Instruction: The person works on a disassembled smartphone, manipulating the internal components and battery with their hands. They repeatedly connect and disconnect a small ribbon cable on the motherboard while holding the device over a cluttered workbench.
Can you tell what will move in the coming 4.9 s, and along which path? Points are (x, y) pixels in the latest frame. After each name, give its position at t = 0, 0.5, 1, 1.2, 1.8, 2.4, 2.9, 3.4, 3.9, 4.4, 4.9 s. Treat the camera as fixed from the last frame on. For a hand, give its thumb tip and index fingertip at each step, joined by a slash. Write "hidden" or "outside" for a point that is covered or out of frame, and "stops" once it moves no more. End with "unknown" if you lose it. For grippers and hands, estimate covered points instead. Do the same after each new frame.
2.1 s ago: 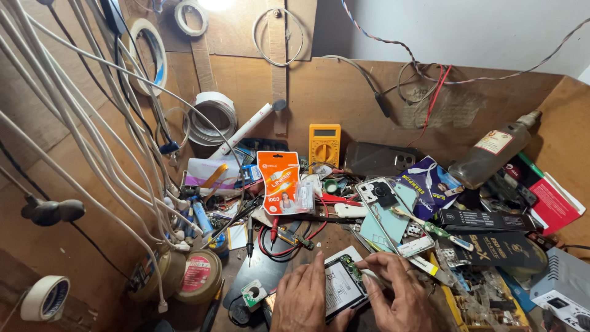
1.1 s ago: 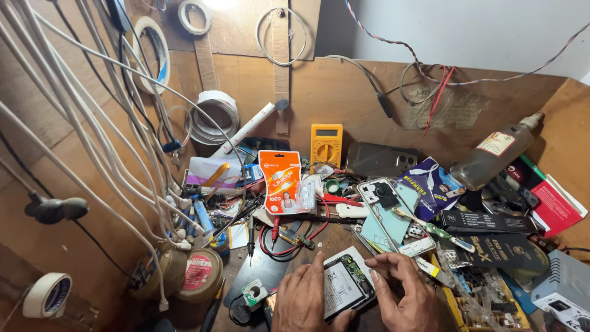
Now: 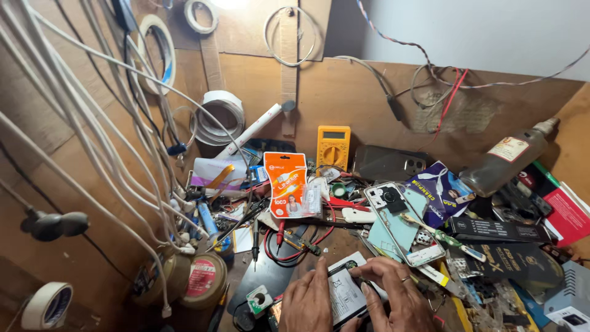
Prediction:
left hand: (355, 319)/(318, 260) (353, 322)/(318, 261) (354, 321)/(317, 260) (352, 322)/(319, 255) (356, 311)/(320, 246) (338, 272)/(335, 253) stops
right hand: (368, 287)/(367, 267) (365, 285)/(366, 260) (370, 280)/(374, 263) (381, 269)/(383, 255) (363, 278)/(367, 256) (368, 257)/(376, 256) (350, 260)/(353, 254) (346, 263)/(351, 256) (357, 255)/(358, 253) (346, 263)/(351, 256) (344, 249)/(350, 246)

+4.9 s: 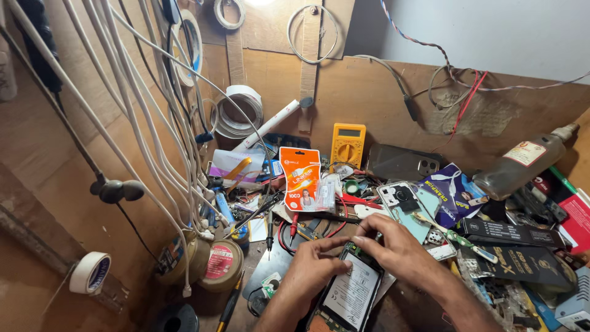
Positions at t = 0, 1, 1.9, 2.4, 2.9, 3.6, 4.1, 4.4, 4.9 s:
left hand: (349, 267)/(351, 243) (346, 241)/(350, 243) (345, 242)/(348, 245) (350, 246)/(346, 247) stops
right hand: (357, 242)/(363, 240) (358, 244)/(364, 238) (356, 244)/(363, 232) (357, 245)/(363, 229) (357, 245)/(363, 231) (357, 247)/(365, 232) (359, 247)/(367, 233) (358, 248)/(366, 233) (376, 251)/(377, 237)

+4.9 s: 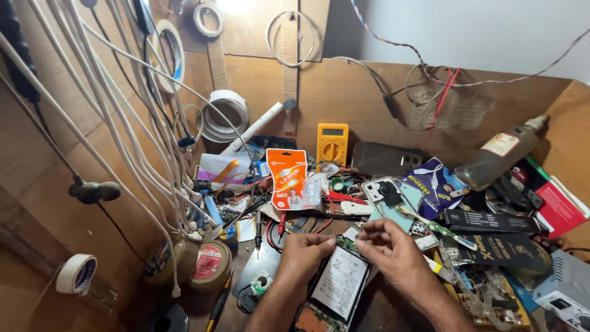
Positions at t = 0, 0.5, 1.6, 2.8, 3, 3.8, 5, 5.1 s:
opened smartphone with exposed battery: (339, 282) (343, 283) (322, 229) stops
left hand: (335, 242)/(338, 242) (351, 237)/(348, 239) (326, 228)/(317, 215) (328, 231)/(319, 209) (331, 234)/(320, 208) (337, 246)/(326, 210) stops
right hand: (360, 243)/(362, 231) (366, 261)/(362, 235) (359, 260)/(368, 244) (357, 240)/(356, 238) (358, 240)/(361, 230) (368, 259)/(378, 236) (357, 271)/(363, 244) (357, 270)/(360, 245)

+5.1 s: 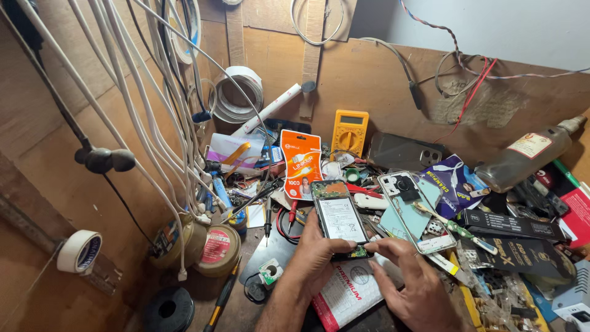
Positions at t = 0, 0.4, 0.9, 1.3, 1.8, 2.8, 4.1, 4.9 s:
left hand: (352, 245)/(337, 203) (355, 247)/(335, 205) (356, 248)/(335, 204) (358, 250)/(339, 204) (358, 253)/(339, 203) stops
right hand: (373, 269)/(379, 243) (370, 270)/(374, 245) (372, 272)/(381, 244) (383, 245)/(390, 231) (371, 249)/(380, 234) (374, 249)/(376, 237) (373, 254)/(379, 235) (374, 256)/(377, 238)

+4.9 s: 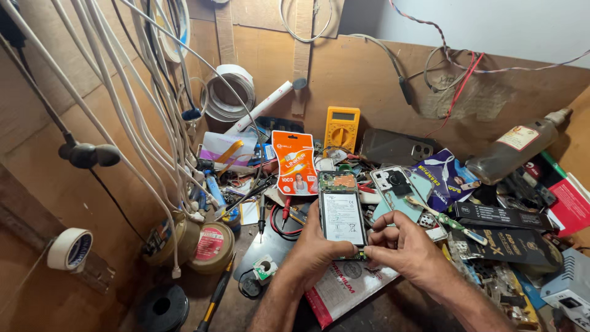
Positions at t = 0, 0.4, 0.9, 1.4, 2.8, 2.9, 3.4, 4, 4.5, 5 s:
opened smartphone with exposed battery: (342, 216) (343, 214) (342, 214) (340, 216) (337, 216) (338, 215) (337, 216) (336, 214) (333, 206) (333, 206)
left hand: (352, 250)/(336, 195) (352, 251)/(336, 195) (352, 251)/(336, 196) (347, 243)/(333, 195) (345, 242)/(333, 198) (345, 242)/(333, 197) (346, 241)/(332, 197) (345, 240)/(331, 200) (346, 234)/(332, 200) (347, 235)/(331, 197)
right hand: (368, 249)/(372, 232) (367, 253)/(372, 231) (365, 252)/(370, 229) (384, 243)/(395, 228) (363, 264)/(366, 248) (363, 264)/(367, 250) (363, 265)/(375, 250) (363, 264)/(369, 245) (370, 241)/(376, 233) (368, 239)/(374, 234)

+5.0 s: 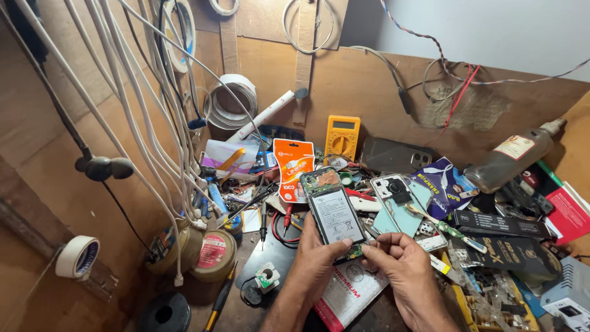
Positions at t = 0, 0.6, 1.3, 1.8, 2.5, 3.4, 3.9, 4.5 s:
opened smartphone with exposed battery: (335, 214) (334, 215) (334, 214) (355, 211) (386, 226) (366, 266) (350, 281) (349, 282)
left hand: (348, 243)/(333, 206) (347, 243)/(332, 206) (347, 236)/(331, 205) (348, 218)/(354, 197) (352, 256)/(339, 241) (349, 307)/(335, 214) (346, 317)/(318, 231) (347, 319)/(320, 239)
right hand: (369, 248)/(375, 242) (368, 249)/(376, 243) (377, 253)/(389, 241) (356, 261)/(388, 222) (410, 272)/(441, 226) (438, 260)/(441, 240) (402, 304)/(403, 285) (408, 299)/(412, 284)

